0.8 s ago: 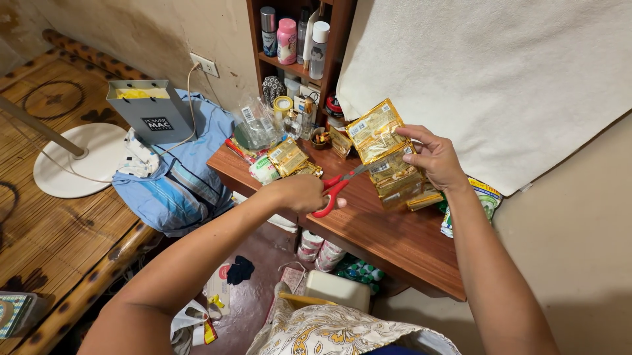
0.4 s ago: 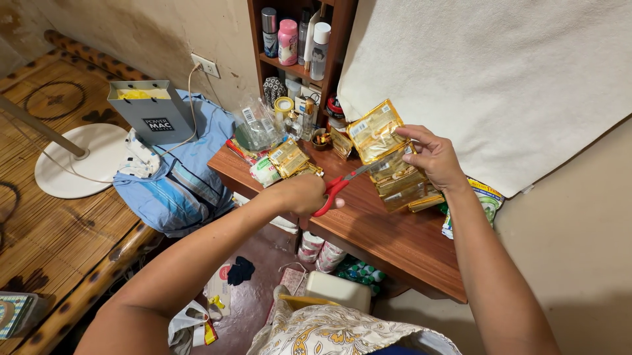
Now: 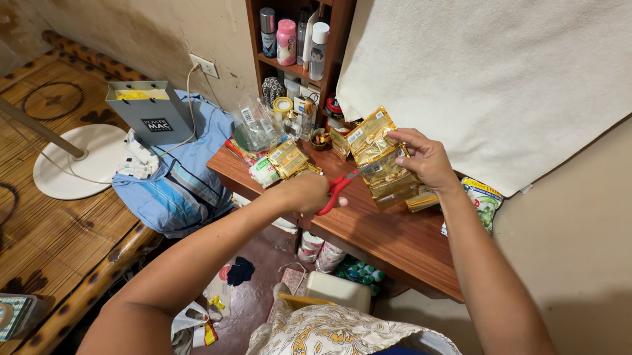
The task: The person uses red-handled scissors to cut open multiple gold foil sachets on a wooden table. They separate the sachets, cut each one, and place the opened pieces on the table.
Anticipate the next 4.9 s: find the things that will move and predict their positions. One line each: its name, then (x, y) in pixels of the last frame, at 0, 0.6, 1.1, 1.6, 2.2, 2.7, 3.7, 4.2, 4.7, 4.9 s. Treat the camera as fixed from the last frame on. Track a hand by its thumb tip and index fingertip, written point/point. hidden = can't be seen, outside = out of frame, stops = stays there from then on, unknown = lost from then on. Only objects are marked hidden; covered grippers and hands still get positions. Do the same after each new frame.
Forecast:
red-handled scissors: (343, 182) (348, 178) (349, 175) (312, 170) (273, 155) (299, 155) (323, 173) (346, 182) stops
gold foil sachet: (372, 136) (367, 137) (363, 139) (372, 141) (298, 152) (296, 158) (303, 160) stops
gold foil sachet: (385, 170) (380, 172) (375, 176) (373, 176) (356, 189) (358, 175) (380, 131) stops
gold foil sachet: (395, 192) (390, 195) (384, 197) (380, 197) (364, 204) (361, 198) (401, 175) stops
left hand: (340, 206)/(312, 210) (352, 196)/(314, 209) (351, 198)/(319, 202) (323, 180)/(309, 197) (293, 158)/(295, 159) (309, 158)/(311, 161) (329, 187)/(314, 203) (348, 204)/(310, 212) stops
right hand: (396, 163)/(388, 136) (388, 167)/(378, 139) (381, 170)/(371, 140) (383, 170)/(380, 139) (363, 183)/(355, 160) (368, 174)/(364, 153) (408, 158)/(403, 133) (414, 153)/(409, 130) stops

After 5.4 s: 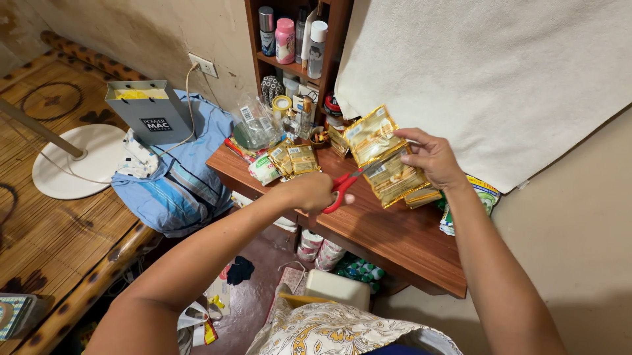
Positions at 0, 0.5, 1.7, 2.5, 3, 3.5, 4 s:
red-handled scissors: (351, 178) (352, 177) (332, 198) (337, 200) (331, 207) stops
gold foil sachet: (373, 136) (369, 136) (368, 170) (359, 177) (325, 170) (305, 172) hidden
gold foil sachet: (396, 177) (390, 177) (378, 203) (367, 211) (349, 207) (316, 183) (302, 174)
left hand: (351, 201)/(315, 209) (356, 197)/(320, 209) (324, 210)/(320, 206) (329, 204)/(328, 205) (313, 173)/(312, 173) (298, 170)/(294, 168) (289, 169)/(281, 158)
right hand: (402, 158)/(395, 133) (394, 161)/(385, 135) (378, 193)/(371, 169) (370, 198)/(366, 176) (353, 196)/(347, 177) (324, 174)/(328, 163) (307, 177)/(317, 174)

